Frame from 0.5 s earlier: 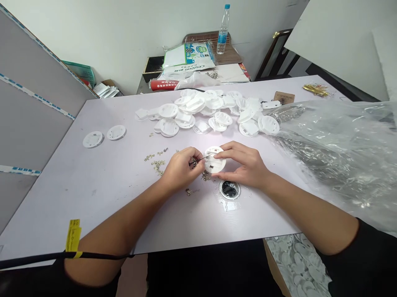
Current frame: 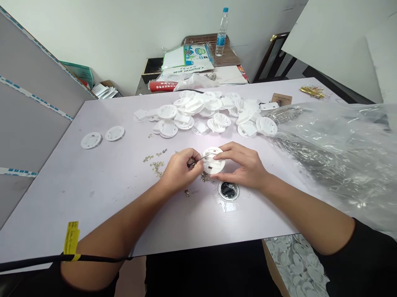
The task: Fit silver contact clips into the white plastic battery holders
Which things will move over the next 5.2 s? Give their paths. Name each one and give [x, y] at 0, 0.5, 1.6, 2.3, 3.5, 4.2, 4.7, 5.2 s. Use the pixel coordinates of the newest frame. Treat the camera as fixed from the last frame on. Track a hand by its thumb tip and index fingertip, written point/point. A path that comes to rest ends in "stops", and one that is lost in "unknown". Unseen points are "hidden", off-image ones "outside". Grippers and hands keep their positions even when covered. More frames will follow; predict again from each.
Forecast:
round white plastic battery holder: [214, 161] [214, 162] [219, 171] [221, 173] [233, 172] [229, 173] stops
thin dark metal tool: [201, 159] [200, 160] [195, 159] [194, 159] [215, 169] [216, 175] stops
left hand: [201, 163]/[199, 165] [202, 165]/[201, 166] [207, 175]/[201, 171] [210, 176]/[198, 173] [200, 173]/[210, 172] [204, 179]/[217, 178] [206, 178]/[215, 178] [207, 179]/[215, 179]
right hand: [214, 178]/[215, 160] [214, 180]/[216, 163] [220, 194]/[227, 174] [219, 197]/[228, 175] [231, 182]/[233, 175] [229, 183]/[232, 179] stops

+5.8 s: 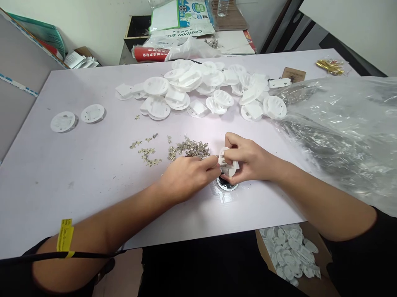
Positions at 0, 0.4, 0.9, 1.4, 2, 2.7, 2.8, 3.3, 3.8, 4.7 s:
round white plastic battery holder: [228, 162] [228, 161] [219, 150] [217, 158] [218, 165] [213, 168] [213, 169] [218, 175] [218, 174] [171, 121]
thin dark metal tool: [211, 158] [208, 153] [203, 145] [202, 144] [206, 149] [206, 153] [207, 153] [209, 151] [199, 162] [154, 135]
left hand: [207, 170]/[212, 170] [208, 168]/[214, 169] [212, 154]/[210, 150] [209, 149]/[203, 157] [215, 154]/[209, 162] [215, 157]/[209, 165] [216, 158]/[210, 167] [216, 157]/[209, 167] [214, 171]/[199, 174] [174, 135]/[169, 135]
right hand: [224, 172]/[234, 167] [225, 172]/[234, 163] [222, 136]/[213, 149] [213, 152]/[219, 157] [214, 159]/[215, 162] [216, 162]/[227, 167] [218, 163]/[228, 167] [225, 163]/[215, 163] [218, 178]/[228, 172] [216, 159]/[211, 144]

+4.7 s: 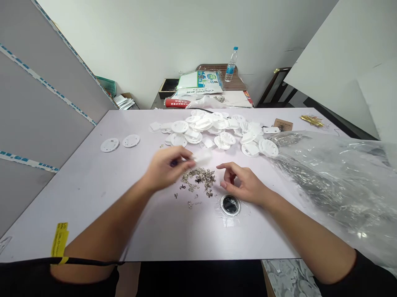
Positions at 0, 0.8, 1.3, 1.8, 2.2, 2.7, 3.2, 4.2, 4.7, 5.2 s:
round white plastic battery holder: [200, 157] [104, 147] stops
round white plastic battery holder: hidden hidden [166, 133] [194, 148] [229, 167] [226, 166] [221, 153] [214, 168] [215, 166] [215, 165]
thin dark metal tool: [180, 161] hidden hidden hidden [210, 156] [189, 161] [192, 164] [195, 164] [199, 166] [197, 166]
left hand: [193, 162]/[189, 162] [137, 142]/[130, 143] [174, 141]/[172, 135] unknown
right hand: [221, 184]/[218, 172] [222, 179]/[218, 174] [223, 179]/[218, 177] [222, 177]/[216, 170] [226, 171]/[221, 171] [227, 166]/[232, 175] [222, 144]/[220, 153] [212, 168]/[210, 155] [214, 163]/[219, 159] [215, 164]/[217, 154]

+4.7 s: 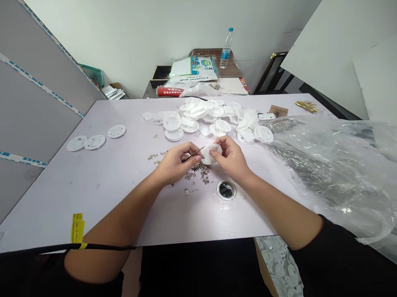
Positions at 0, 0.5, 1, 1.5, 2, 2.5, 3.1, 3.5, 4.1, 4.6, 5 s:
round white plastic battery holder: [210, 153] [210, 152] [209, 151] [208, 150] [205, 154] [206, 153] [213, 162] [227, 158] [225, 173] stops
thin dark metal tool: [194, 153] [192, 154] [191, 151] [188, 148] [185, 146] [190, 148] [195, 158] [208, 158] [213, 172] stops
left hand: [203, 159]/[199, 159] [202, 159]/[199, 158] [198, 156]/[197, 154] [197, 153]/[196, 152] [196, 154]/[190, 151] [201, 152]/[194, 151] [207, 160]/[201, 160] [198, 160]/[207, 160] [197, 171]/[210, 173] stops
right hand: [210, 150]/[215, 146] [210, 151]/[212, 141] [208, 152]/[211, 142] [208, 153]/[211, 142] [202, 163]/[205, 149] [203, 164]/[209, 147] [200, 178]/[205, 149] [217, 172]/[220, 154] [221, 180]/[223, 169] stops

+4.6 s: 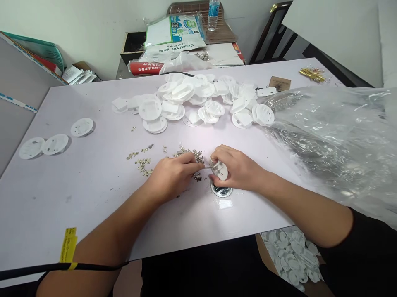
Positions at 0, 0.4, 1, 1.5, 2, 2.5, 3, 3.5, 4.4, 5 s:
round white plastic battery holder: [219, 169] [219, 170] [219, 170] [220, 168] [220, 169] [219, 171] [220, 170] [219, 171] [195, 145] [200, 152]
thin dark metal tool: [206, 167] [206, 168] [207, 166] [206, 165] [207, 166] [208, 165] [207, 167] [208, 168] [190, 159] [174, 150]
left hand: [187, 170]/[204, 167] [187, 169]/[205, 168] [190, 176]/[197, 178] [184, 170]/[203, 165] [185, 170]/[203, 167] [192, 172]/[203, 172] [182, 171]/[203, 167] [187, 172]/[202, 171] [189, 154]/[190, 153] [195, 168]/[182, 164]
right hand: [214, 174]/[216, 167] [213, 174]/[216, 168] [213, 175]/[219, 168] [214, 174]/[220, 165] [215, 174]/[221, 166] [214, 176]/[220, 168] [213, 177]/[220, 167] [213, 177]/[220, 168] [205, 135]/[197, 145] [204, 152]/[205, 158]

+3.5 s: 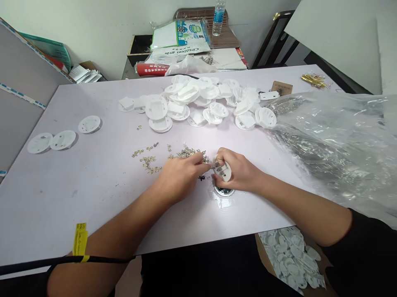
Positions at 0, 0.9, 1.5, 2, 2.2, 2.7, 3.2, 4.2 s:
round white plastic battery holder: [223, 170] [201, 143] [206, 151] [213, 143] [222, 134] [219, 132] stops
thin dark metal tool: [211, 167] [195, 157] [181, 148] [190, 152] [192, 156] hidden hidden hidden
left hand: [191, 171]/[205, 171] [196, 152]/[196, 151] [200, 166]/[188, 162] [199, 155]/[196, 146] [194, 159]/[198, 157] [192, 165]/[195, 166] [185, 167]/[189, 169] [181, 167]/[185, 171]
right hand: [216, 176]/[223, 167] [212, 133]/[202, 144] [210, 151]/[210, 157] [217, 139]/[210, 144] [219, 139]/[217, 135] [217, 142]/[218, 133] stops

